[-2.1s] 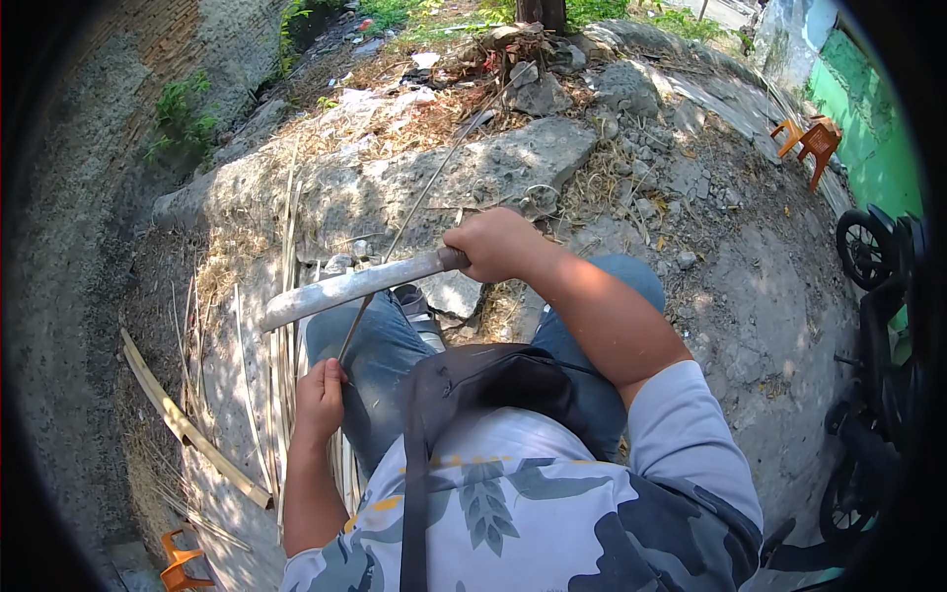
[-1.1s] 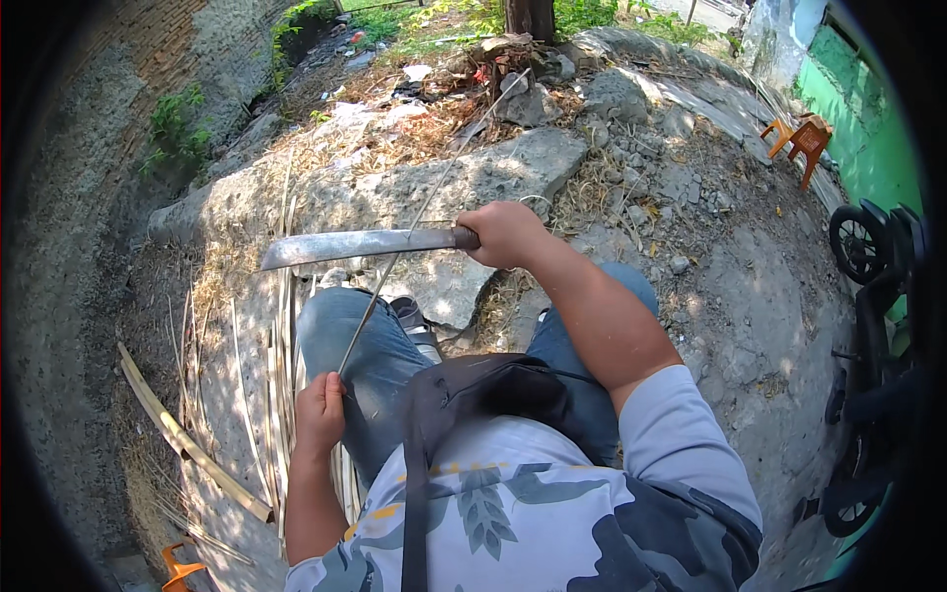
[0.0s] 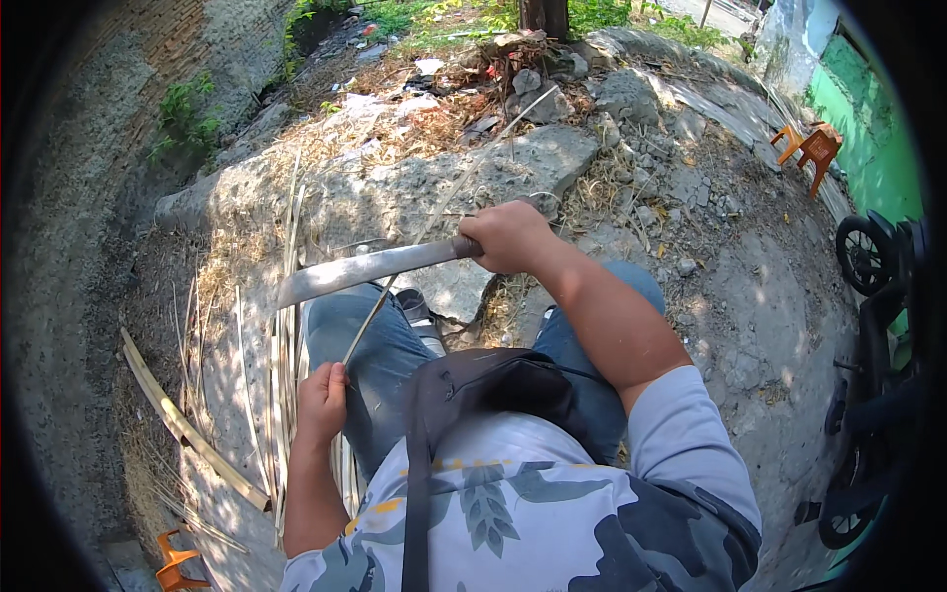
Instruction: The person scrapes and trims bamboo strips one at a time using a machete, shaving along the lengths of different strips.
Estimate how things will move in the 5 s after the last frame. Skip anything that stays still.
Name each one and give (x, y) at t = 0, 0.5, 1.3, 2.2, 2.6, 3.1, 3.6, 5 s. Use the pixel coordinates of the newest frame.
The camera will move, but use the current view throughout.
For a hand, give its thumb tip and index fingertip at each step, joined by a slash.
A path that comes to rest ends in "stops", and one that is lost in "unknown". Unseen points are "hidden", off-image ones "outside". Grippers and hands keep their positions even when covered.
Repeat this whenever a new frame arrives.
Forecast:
machete: (382, 263) (417, 171) (426, 163) (396, 211) (393, 212) (378, 255) (451, 130) (395, 227)
thin bamboo strip: (435, 216) (427, 211) (423, 206) (430, 205) (417, 195) (405, 204) (420, 198) (425, 204)
right hand: (481, 250)/(479, 238) (505, 209)/(511, 200) (510, 206)/(519, 196) (494, 223)/(500, 214) (496, 220)/(499, 209) (481, 241)/(478, 229) (517, 191)/(528, 184) (495, 230)/(496, 219)

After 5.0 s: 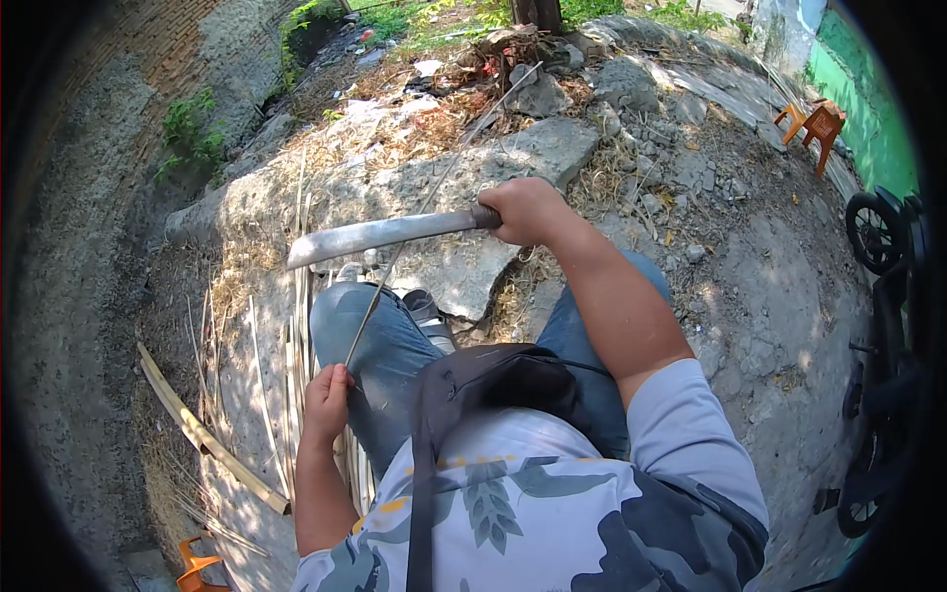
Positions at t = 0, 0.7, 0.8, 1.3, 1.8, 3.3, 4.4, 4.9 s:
machete: (395, 229) (386, 278) (391, 250) (401, 173) (436, 159) (466, 92) (376, 268) (386, 212)
thin bamboo strip: (425, 204) (438, 216) (434, 209) (409, 202) (403, 244) (346, 219) (402, 197) (395, 195)
left hand: (340, 367)/(350, 387) (340, 368)/(350, 386) (340, 367)/(351, 387) (335, 367)/(348, 387) (286, 428)/(297, 450) (301, 372)/(312, 385) (336, 324)/(345, 343) (338, 322)/(345, 341)
right hand: (495, 226)/(494, 215) (481, 246)/(477, 237) (490, 232)/(489, 221) (490, 210)/(500, 200) (517, 196)/(524, 186) (513, 175)/(528, 171) (466, 259)/(468, 244) (467, 239)/(480, 223)

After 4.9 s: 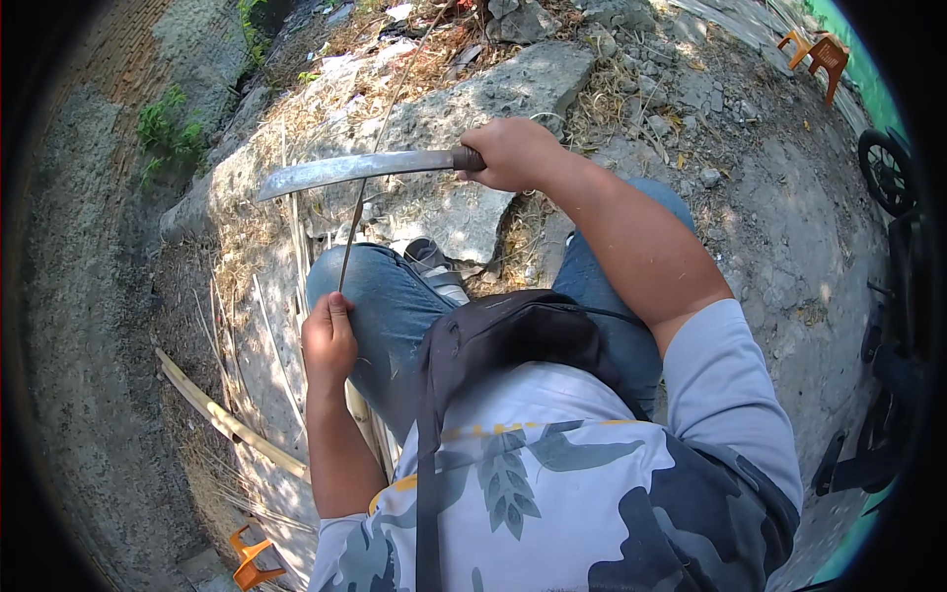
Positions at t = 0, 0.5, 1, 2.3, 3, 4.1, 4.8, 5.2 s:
machete: (370, 164) (351, 231) (341, 252) (356, 221) (350, 227) (351, 210) stops
thin bamboo strip: (377, 144) (386, 152) (389, 153) (400, 151) (399, 141) stops
right hand: (464, 179)/(477, 160) (449, 213)/(455, 194) (438, 222)/(445, 203) (460, 198)/(457, 188) (456, 202)/(448, 191) (456, 196)/(459, 184) (461, 191)/(461, 177) (461, 199)/(463, 179)

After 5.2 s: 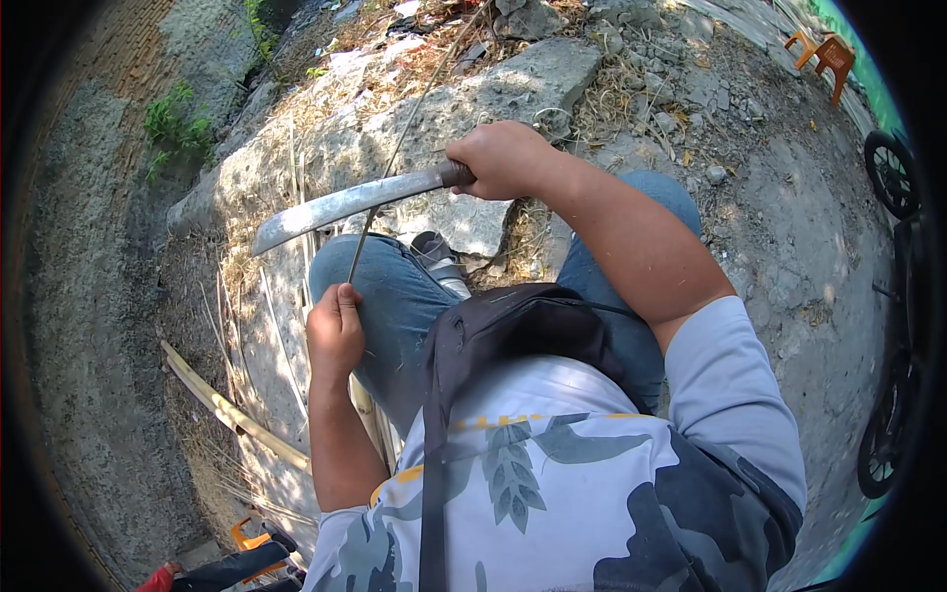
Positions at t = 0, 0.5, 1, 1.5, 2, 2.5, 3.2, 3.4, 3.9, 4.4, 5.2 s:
machete: (361, 197) (364, 194) (362, 197) (369, 147) (363, 162) (363, 199) (352, 209) (360, 157) (356, 154) (353, 208) (352, 190)
thin bamboo strip: (401, 136) (395, 138) (386, 136) (370, 134) (371, 137) (394, 140) (379, 139) stops
right hand: (466, 191)/(468, 171) (459, 187)/(468, 165) (453, 194)/(465, 163) (462, 157)/(482, 134) (450, 165)/(475, 139) (444, 189)/(466, 159) (437, 197)/(454, 163) (447, 167)/(472, 140) (447, 172)/(466, 143) (437, 197)/(455, 164) (444, 186)/(457, 154)

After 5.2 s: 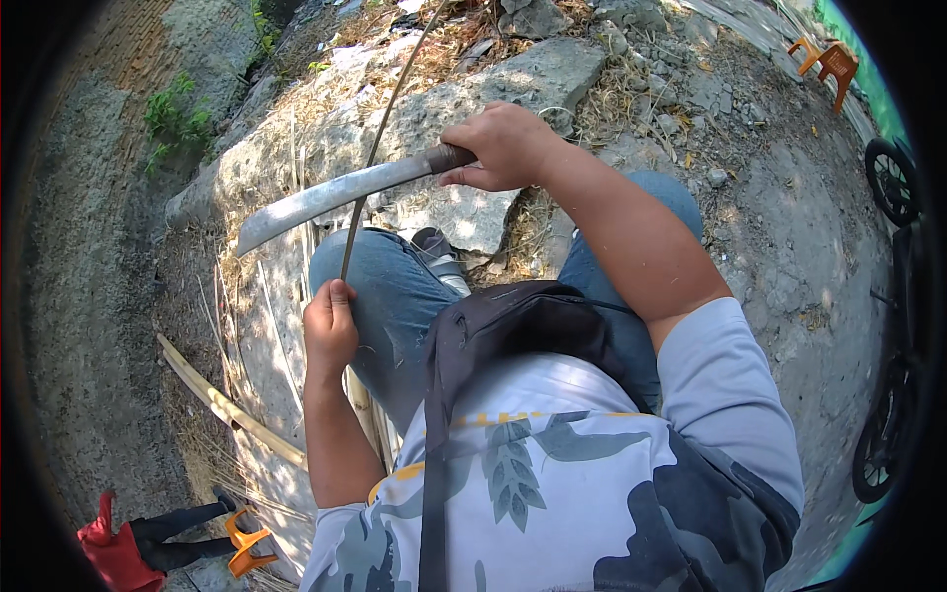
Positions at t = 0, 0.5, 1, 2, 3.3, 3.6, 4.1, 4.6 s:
machete: (355, 185) (350, 209) (369, 150) (362, 168) (362, 180) (403, 78) (377, 129) (365, 196)
right hand: (448, 183)/(461, 152) (440, 197)/(453, 163) (459, 163)/(483, 138) (454, 171)/(468, 141) (453, 177)/(466, 141) (482, 116)/(509, 100) (468, 148)/(490, 120) (450, 183)/(468, 150)

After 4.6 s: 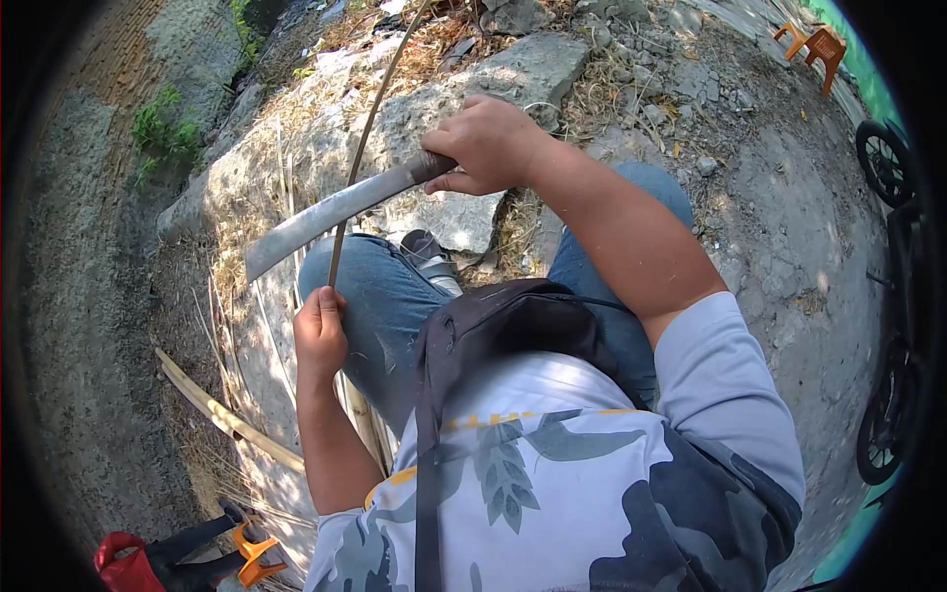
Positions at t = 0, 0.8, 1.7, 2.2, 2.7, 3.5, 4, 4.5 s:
machete: (349, 201) (350, 214) (351, 191) (366, 86) (357, 97) (390, 61) (350, 200) (385, 62)
thin bamboo strip: (364, 138) (369, 139) (342, 139) (337, 139) (325, 141) (353, 139) stops
right hand: (434, 184)/(450, 150) (434, 196)/(439, 157) (444, 174)/(441, 133) (455, 113)/(483, 95) (452, 121)/(478, 100) (466, 102)/(496, 89) (437, 180)/(452, 148) (464, 103)/(493, 94)

